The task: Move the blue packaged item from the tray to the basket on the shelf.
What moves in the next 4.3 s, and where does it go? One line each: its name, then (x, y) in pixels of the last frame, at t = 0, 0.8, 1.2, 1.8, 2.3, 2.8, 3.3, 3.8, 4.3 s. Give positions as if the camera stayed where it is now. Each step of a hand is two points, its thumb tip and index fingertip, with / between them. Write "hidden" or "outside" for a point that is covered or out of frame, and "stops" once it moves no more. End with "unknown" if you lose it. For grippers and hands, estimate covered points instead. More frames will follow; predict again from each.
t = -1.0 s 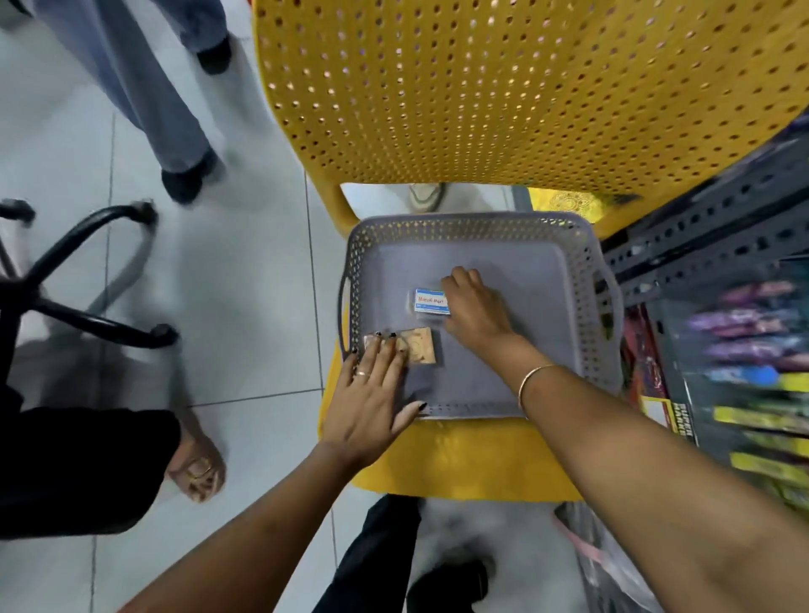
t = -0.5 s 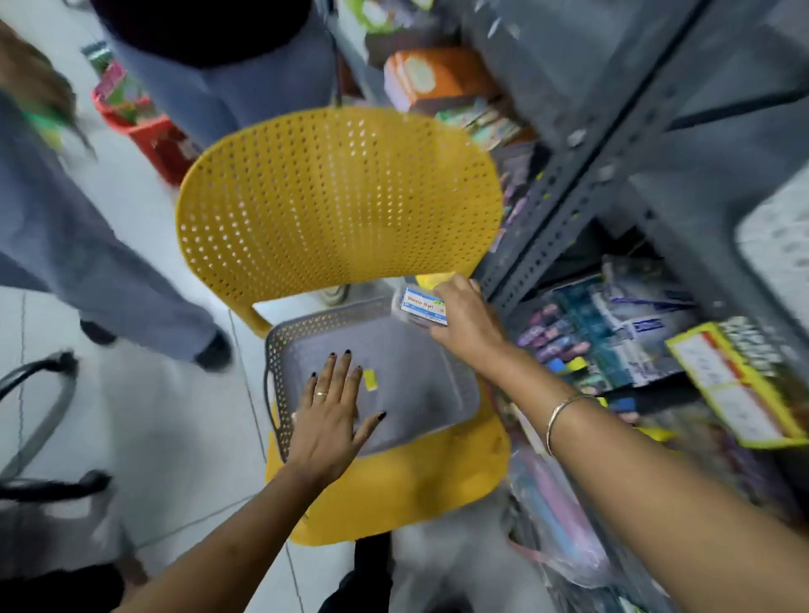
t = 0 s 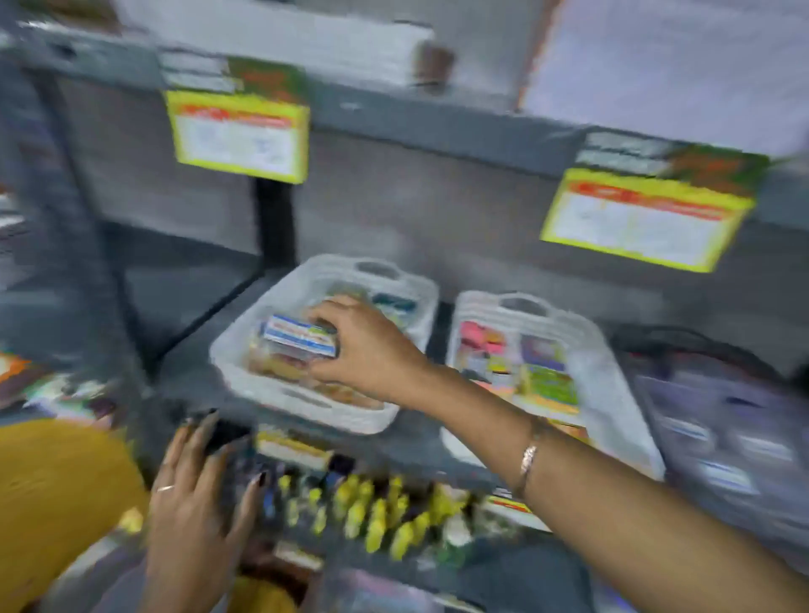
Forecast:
small clear box with blue and white label: (297, 337) outside (803, 500) (804, 501) (807, 507) (804, 506) (801, 505) (798, 504) outside
left hand: (259, 461)/(241, 450) outside/(758, 451) (806, 517)/(729, 493) outside/(731, 485) outside/(726, 487) (800, 516)/(720, 497) outside/(727, 482) (807, 516)/(732, 477) outside/(759, 455)
right hand: (307, 363)/(310, 331) outside outside/(806, 485) outside/(806, 479) outside/(802, 484) (787, 512)/(746, 459) (769, 503)/(735, 467) outside/(791, 483) outside/(789, 461)

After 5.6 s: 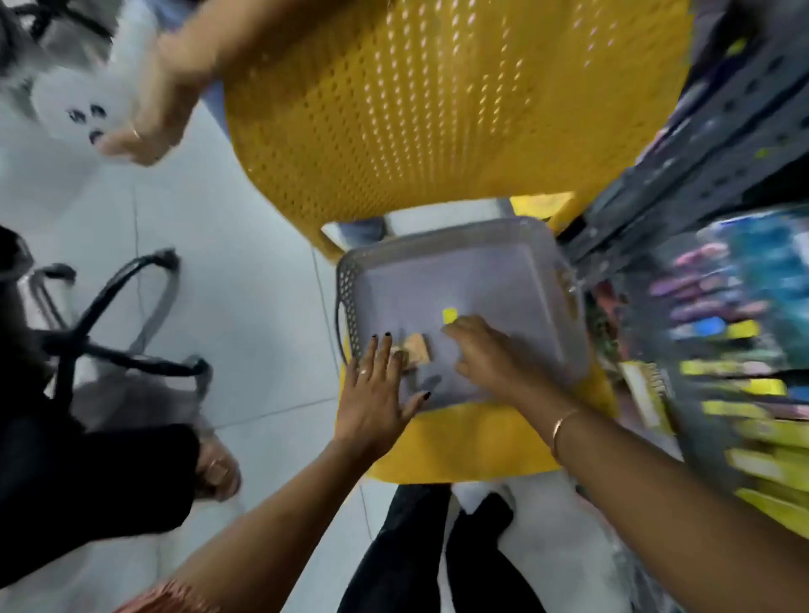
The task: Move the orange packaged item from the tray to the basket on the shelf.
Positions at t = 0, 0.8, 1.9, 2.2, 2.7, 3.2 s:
orange pack with round pieces: (411, 351) (432, 335) hidden hidden hidden hidden
left hand: (426, 382)/(393, 355) (418, 404)/(395, 370) unknown

